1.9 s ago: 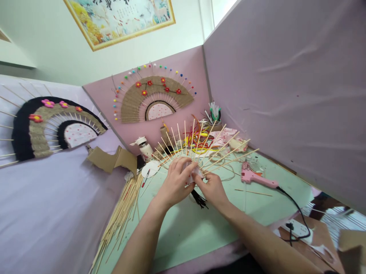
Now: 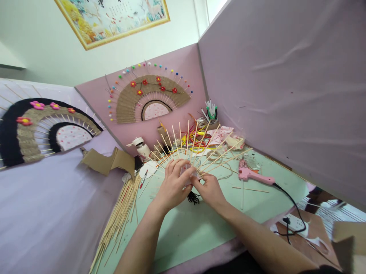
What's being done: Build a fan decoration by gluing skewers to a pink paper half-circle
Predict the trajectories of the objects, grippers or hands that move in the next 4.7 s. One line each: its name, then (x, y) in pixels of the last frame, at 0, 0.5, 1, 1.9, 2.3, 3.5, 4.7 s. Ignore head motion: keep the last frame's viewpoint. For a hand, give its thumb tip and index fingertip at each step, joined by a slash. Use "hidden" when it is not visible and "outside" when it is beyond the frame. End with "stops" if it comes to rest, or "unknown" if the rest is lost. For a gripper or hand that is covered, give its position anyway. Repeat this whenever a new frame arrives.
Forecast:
pink paper half-circle fan with skewers: (186, 167) (187, 168) (187, 166) (173, 156) (173, 154) (183, 159) (183, 160)
pink hot glue gun: (252, 175) (252, 175) (252, 175) (246, 172) (244, 156) (219, 171) (221, 171)
left hand: (187, 181)/(197, 169) (187, 181)/(197, 168) (187, 176)/(187, 158) (170, 167)/(175, 150) (169, 163)/(174, 146) (178, 171)/(183, 151) (179, 170)/(182, 151)
right hand: (192, 175)/(196, 186) (193, 175)/(195, 186) (189, 176)/(192, 182) (248, 177)/(250, 175) (246, 160)/(239, 159) (221, 181)/(209, 176) (224, 180)/(215, 183)

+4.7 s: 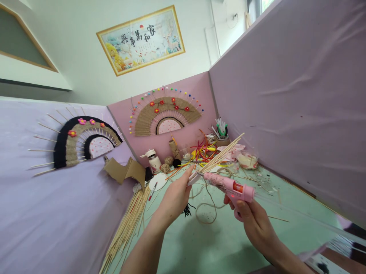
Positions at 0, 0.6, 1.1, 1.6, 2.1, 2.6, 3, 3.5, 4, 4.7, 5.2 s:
pink paper half-circle fan with skewers: (194, 175) (193, 173) (192, 172) (185, 172) (176, 176) (172, 180) (176, 182) (177, 183) (179, 183) (178, 185) (185, 188)
pink hot glue gun: (231, 189) (234, 195) (233, 203) (250, 198) (259, 196) (259, 204) stops
left hand: (189, 185)/(194, 166) (188, 181)/(193, 164) (186, 181)/(192, 164) (183, 178)/(184, 164) (175, 183)/(176, 173) (169, 189)/(171, 178) (176, 190)/(177, 179) (178, 190)/(179, 180) (178, 191)/(180, 181) (177, 193)/(177, 182) (182, 194)/(185, 186)
right hand: (235, 199)/(226, 202) (235, 205)/(222, 199) (232, 212)/(214, 189) unknown

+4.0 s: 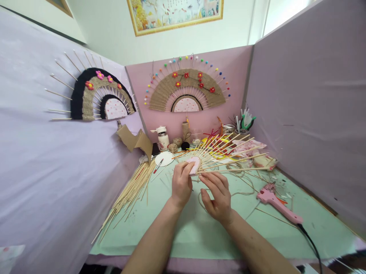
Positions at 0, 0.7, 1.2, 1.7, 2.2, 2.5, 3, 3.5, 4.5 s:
pink paper half-circle fan with skewers: (194, 164) (192, 165) (198, 169) (190, 164) (163, 149) (169, 143) (183, 138) (183, 140) (182, 141)
jute twine strand: (199, 197) (199, 197) (199, 197) (207, 195) (180, 176) (184, 172) (197, 171) (192, 174) (192, 175)
left hand: (190, 171)/(194, 161) (189, 172)/(192, 162) (194, 174)/(200, 168) (191, 166)/(192, 160) (164, 149)/(150, 141) (169, 143)/(144, 129) (185, 140)/(171, 125) (188, 149)/(177, 134) (186, 150)/(174, 136)
right hand: (204, 188)/(199, 176) (207, 181)/(207, 173) (205, 175)/(205, 177) (199, 164)/(199, 166) (182, 141)/(184, 145) (187, 134)/(188, 138) (200, 132)/(200, 129) (188, 139)/(182, 136) (184, 140)/(180, 138)

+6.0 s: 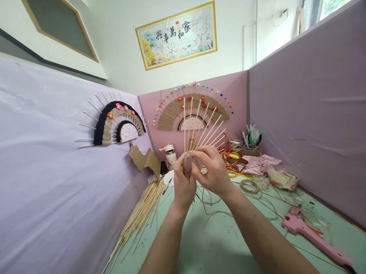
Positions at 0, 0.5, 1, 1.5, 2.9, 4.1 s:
pink paper half-circle fan with skewers: (190, 161) (193, 163) (193, 163) (193, 163) (184, 166) (175, 167)
jute twine strand: (205, 201) (206, 200) (206, 201) (206, 202) (204, 202) (205, 191)
left hand: (194, 168)/(182, 155) (198, 170)/(183, 156) (198, 170)/(184, 157) (200, 171)/(186, 157) (191, 166)/(186, 159) (177, 169)/(170, 163)
right hand: (194, 163)/(189, 156) (193, 164)/(187, 156) (193, 164)/(186, 156) (193, 164)/(187, 158) (191, 166)/(184, 162) (189, 162)/(194, 168)

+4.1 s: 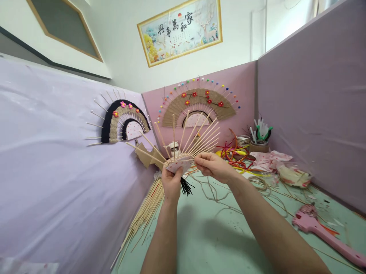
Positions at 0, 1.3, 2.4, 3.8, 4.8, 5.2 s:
pink paper half-circle fan with skewers: (180, 164) (180, 169) (173, 173) (172, 174) (174, 173) (172, 169)
jute twine strand: (210, 187) (213, 184) (235, 192) (227, 192) stops
left hand: (182, 165)/(175, 159) (184, 171)/(179, 166) (182, 172)/(177, 167) unknown
right hand: (194, 158)/(199, 164) (223, 147)/(219, 149) (181, 180)/(171, 172) (181, 177)/(172, 170) (183, 176)/(177, 167) (181, 170)/(182, 171)

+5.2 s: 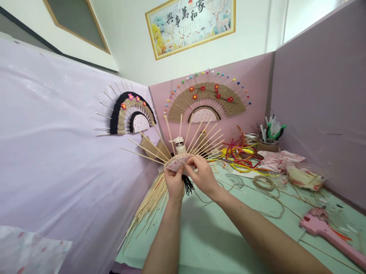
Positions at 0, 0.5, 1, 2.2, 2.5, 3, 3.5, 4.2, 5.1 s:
pink paper half-circle fan with skewers: (178, 163) (179, 166) (180, 166) (183, 166) (182, 166) (183, 167) (184, 167) (182, 167) (189, 169)
jute twine strand: (232, 189) (207, 201) (218, 184) (219, 183) (221, 185) (217, 194) (212, 184) (213, 183) (225, 180)
left hand: (183, 164)/(175, 161) (177, 165)/(177, 164) (174, 163)/(174, 163) (172, 164)/(173, 164) (171, 164)/(171, 163) (172, 164)/(173, 163) (173, 164)/(173, 163) (171, 163)/(171, 164) (181, 165)/(182, 165)
right hand: (187, 165)/(187, 166) (185, 165)/(188, 168) (207, 154)/(207, 153) (208, 155)/(210, 160) (208, 160)/(210, 164) (192, 162)/(192, 161) (199, 155)/(201, 158) (204, 155)/(208, 160) (229, 136)/(218, 130)

